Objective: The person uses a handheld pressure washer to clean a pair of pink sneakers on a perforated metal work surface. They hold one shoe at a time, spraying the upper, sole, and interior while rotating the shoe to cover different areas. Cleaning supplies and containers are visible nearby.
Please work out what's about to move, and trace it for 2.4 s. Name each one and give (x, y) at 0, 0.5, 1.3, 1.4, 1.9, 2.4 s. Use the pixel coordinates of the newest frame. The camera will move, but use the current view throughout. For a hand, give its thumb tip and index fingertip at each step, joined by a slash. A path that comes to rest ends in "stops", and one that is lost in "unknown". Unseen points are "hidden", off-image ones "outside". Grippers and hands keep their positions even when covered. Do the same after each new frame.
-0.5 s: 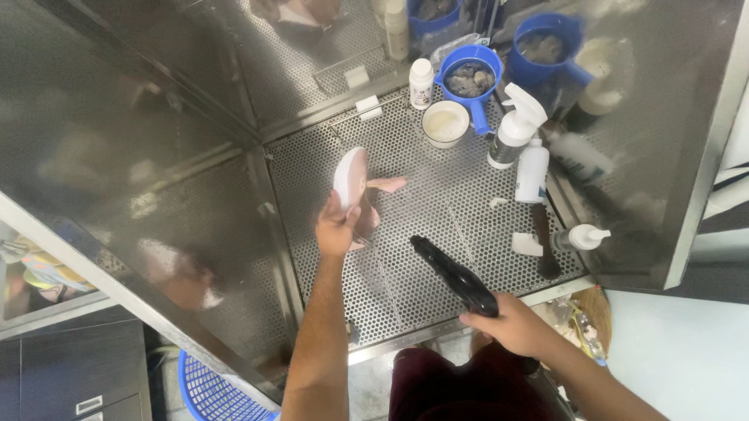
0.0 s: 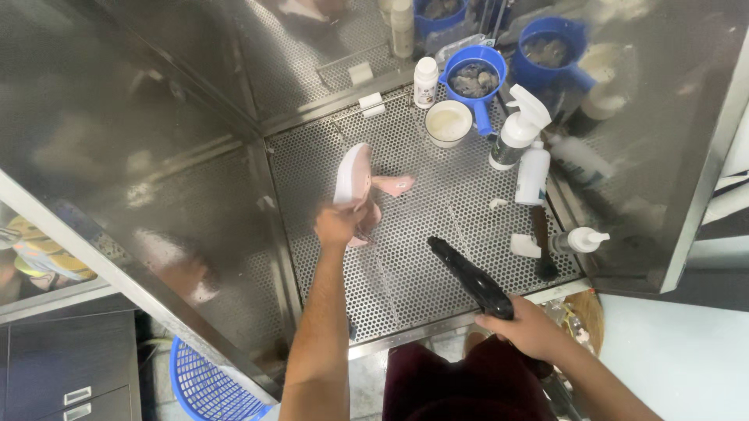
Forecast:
pink sneaker with white sole: (358, 189) (370, 163) (376, 198) stops
black pressure washer gun: (475, 281) (482, 291) (459, 294) (455, 290) (444, 285) (444, 286)
left hand: (366, 212)/(356, 202) (363, 199)/(369, 185) (365, 217)/(363, 198) (366, 216)/(364, 203) stops
right hand: (480, 320)/(495, 326) (487, 331)/(497, 338) (471, 334)/(480, 333) (465, 330)/(479, 330) (452, 321)/(468, 321) (456, 324)/(471, 325)

